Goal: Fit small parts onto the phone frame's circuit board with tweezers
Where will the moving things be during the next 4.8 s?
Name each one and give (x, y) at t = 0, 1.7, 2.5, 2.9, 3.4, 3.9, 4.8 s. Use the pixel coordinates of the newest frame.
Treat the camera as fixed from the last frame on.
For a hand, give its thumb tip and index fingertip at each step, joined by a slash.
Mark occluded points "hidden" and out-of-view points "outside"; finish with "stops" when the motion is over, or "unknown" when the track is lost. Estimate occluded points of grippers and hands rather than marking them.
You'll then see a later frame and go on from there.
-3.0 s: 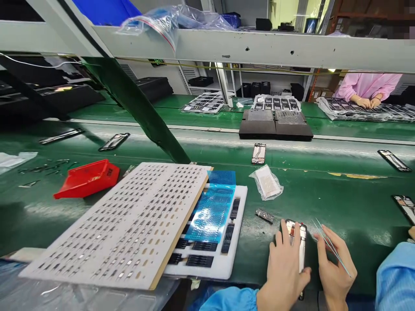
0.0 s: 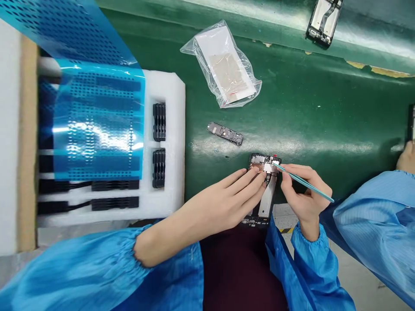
light blue tweezers: (303, 182) (294, 193) (286, 192) (290, 193) (289, 192) (287, 198) (293, 200)
right hand: (285, 173)/(282, 172) (279, 183)/(273, 181) (274, 180)/(269, 176) (277, 179)/(273, 174) (277, 177)/(275, 176) (275, 178)/(272, 175) (278, 181)/(278, 180)

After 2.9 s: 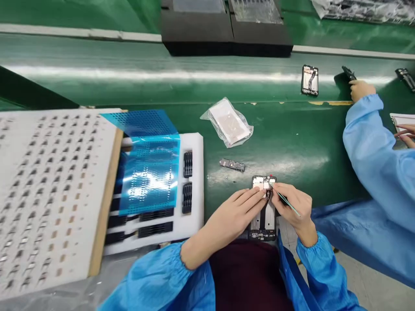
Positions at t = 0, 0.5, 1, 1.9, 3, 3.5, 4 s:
light blue tweezers: (285, 201) (284, 201) (284, 206) (288, 207) (283, 207) (283, 207) (309, 197)
left hand: (252, 210)/(266, 200) (254, 209)/(266, 199) (253, 209)/(265, 199) (255, 207)/(268, 200) (269, 219)/(259, 189) (267, 217)/(258, 189) (261, 216)/(254, 186)
right hand: (274, 193)/(269, 189) (273, 191)/(271, 190) (272, 192)/(269, 189) (275, 194)/(273, 192) (275, 195)/(269, 191) (276, 196)/(270, 191) (297, 190)/(297, 186)

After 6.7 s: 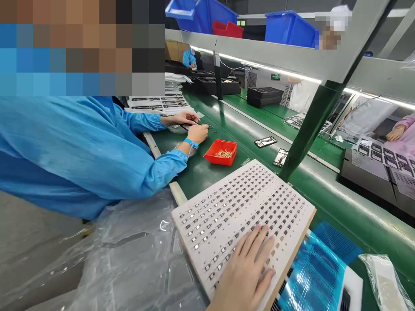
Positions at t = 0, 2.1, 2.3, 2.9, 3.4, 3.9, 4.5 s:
light blue tweezers: hidden hidden hidden hidden hidden outside (305, 257)
black phone frame with circuit board: (265, 142) hidden hidden hidden outside outside outside

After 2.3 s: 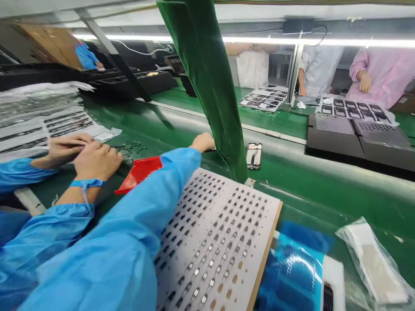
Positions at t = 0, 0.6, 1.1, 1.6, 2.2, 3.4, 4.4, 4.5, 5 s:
light blue tweezers: hidden hidden hidden hidden (265, 296) (260, 298) outside outside outside

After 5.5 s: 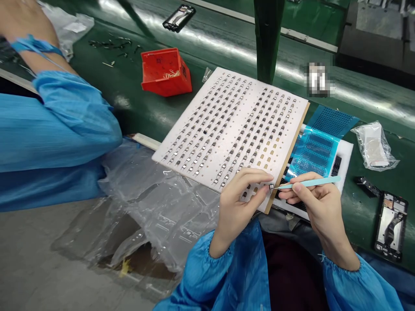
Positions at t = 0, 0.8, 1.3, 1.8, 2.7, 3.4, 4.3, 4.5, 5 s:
light blue tweezers: (308, 182) (356, 205) (402, 224) outside outside outside outside outside outside
small black component: (272, 187) hidden hidden hidden (403, 201) (399, 200) hidden hidden hidden
left hand: (267, 184)/(273, 181) (216, 210)/(221, 209) unknown
right hand: (291, 184)/(289, 183) (329, 199)/(329, 198) (411, 224)/(391, 220) outside outside/(409, 203) (413, 202)/(410, 203) outside outside (406, 166)/(392, 165)

